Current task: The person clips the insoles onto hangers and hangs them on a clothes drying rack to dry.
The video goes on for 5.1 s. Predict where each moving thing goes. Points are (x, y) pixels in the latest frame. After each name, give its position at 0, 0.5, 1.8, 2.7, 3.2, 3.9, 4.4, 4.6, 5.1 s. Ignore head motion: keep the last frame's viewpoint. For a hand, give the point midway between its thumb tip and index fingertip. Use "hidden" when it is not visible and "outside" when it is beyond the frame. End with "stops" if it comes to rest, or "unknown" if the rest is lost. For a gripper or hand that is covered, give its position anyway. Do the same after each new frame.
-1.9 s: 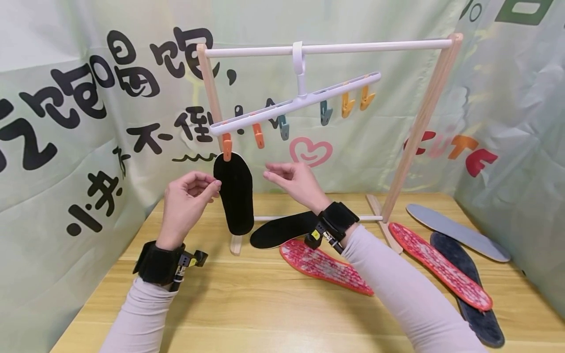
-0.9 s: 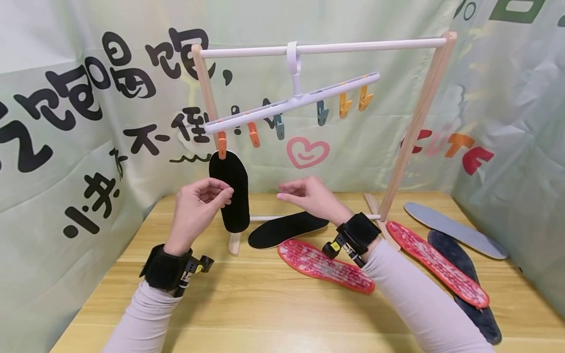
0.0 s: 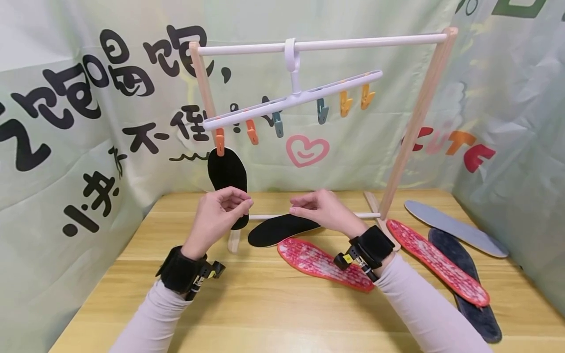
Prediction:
left hand: (254, 204) (264, 211) (288, 237) (296, 251) (301, 260) (305, 269) (308, 274) stops
right hand: (294, 209) (300, 217) (316, 236) (321, 244) (325, 247) (328, 257) (328, 261) (328, 262) (325, 266)

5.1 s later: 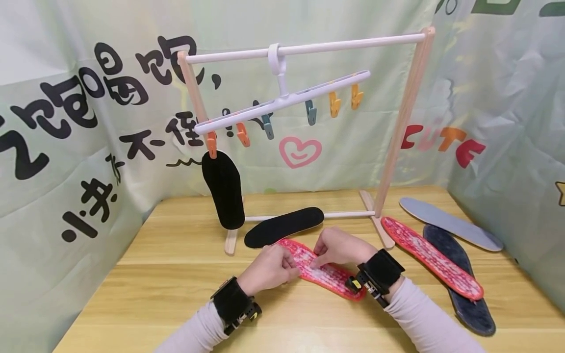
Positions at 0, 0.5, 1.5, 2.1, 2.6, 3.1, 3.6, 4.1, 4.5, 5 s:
red patterned insole: (320, 270) (320, 273) (319, 280) (320, 283) (320, 281) (317, 274) (312, 265) (308, 257) (306, 251) (304, 248)
left hand: (302, 275) (301, 274) (302, 274) (301, 274) (301, 274) (300, 273) (299, 271) (301, 267) (301, 261) (300, 256)
right hand: (318, 264) (317, 264) (321, 266) (323, 268) (323, 268) (321, 262) (318, 255) (316, 249) (315, 245) (315, 242)

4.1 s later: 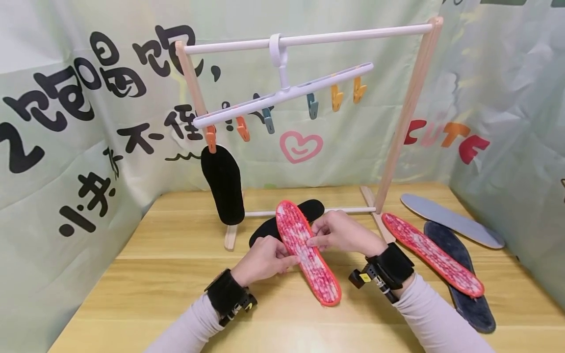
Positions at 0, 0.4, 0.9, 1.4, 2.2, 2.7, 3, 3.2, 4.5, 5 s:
red patterned insole: (308, 254) (306, 248) (304, 244) (302, 242) (300, 240) (298, 238) (296, 237) (296, 236) (290, 231) (276, 221)
left hand: (301, 264) (301, 258) (300, 252) (298, 249) (297, 245) (296, 243) (295, 242) (294, 242) (288, 236) (274, 227)
right hand: (316, 245) (315, 242) (315, 239) (314, 237) (313, 236) (312, 235) (311, 235) (310, 234) (305, 229) (300, 215)

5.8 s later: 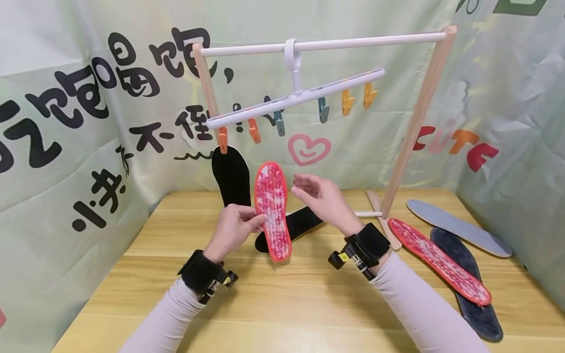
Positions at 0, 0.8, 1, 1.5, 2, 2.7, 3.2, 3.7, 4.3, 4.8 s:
red patterned insole: (273, 212) (267, 208) (266, 208) (264, 207) (263, 204) (262, 202) (261, 200) (262, 198) stops
left hand: (271, 220) (265, 216) (264, 216) (261, 215) (260, 212) (259, 210) (260, 209) (260, 206) stops
right hand: (298, 184) (279, 154) (273, 146) (259, 132) (255, 124) stops

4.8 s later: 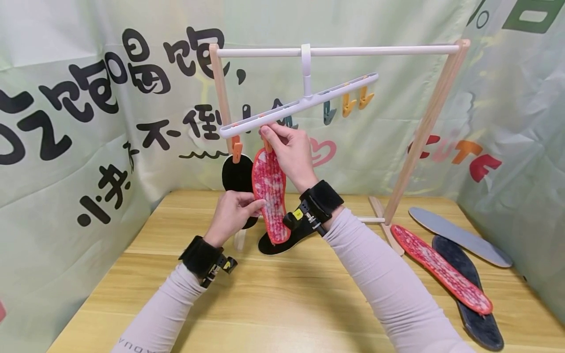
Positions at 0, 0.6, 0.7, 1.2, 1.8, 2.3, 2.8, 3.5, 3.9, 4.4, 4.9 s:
red patterned insole: (271, 196) (272, 195) (272, 195) (272, 193) (271, 191) (272, 188) (269, 186) (272, 179) stops
left hand: (269, 204) (270, 203) (271, 203) (270, 203) (270, 200) (269, 200) (266, 200) (266, 202) (270, 206) (281, 216) (291, 224)
right hand: (266, 127) (267, 128) (267, 128) (268, 128) (266, 129) (268, 130) (271, 136) (280, 140) (285, 145) (291, 154) (300, 163)

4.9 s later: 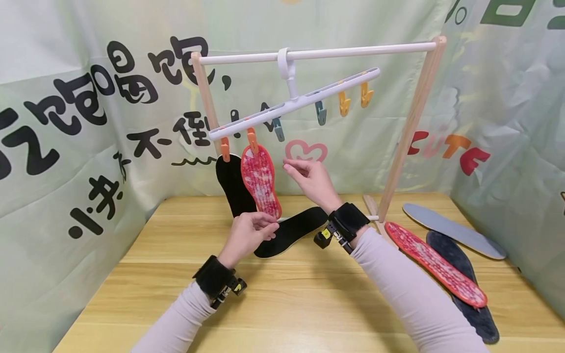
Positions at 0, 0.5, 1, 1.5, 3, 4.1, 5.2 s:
left hand: (282, 226) (290, 231) (294, 236) (297, 244) (297, 254) stops
right hand: (288, 164) (293, 174) (293, 182) (291, 193) (288, 219) (288, 222) (295, 224)

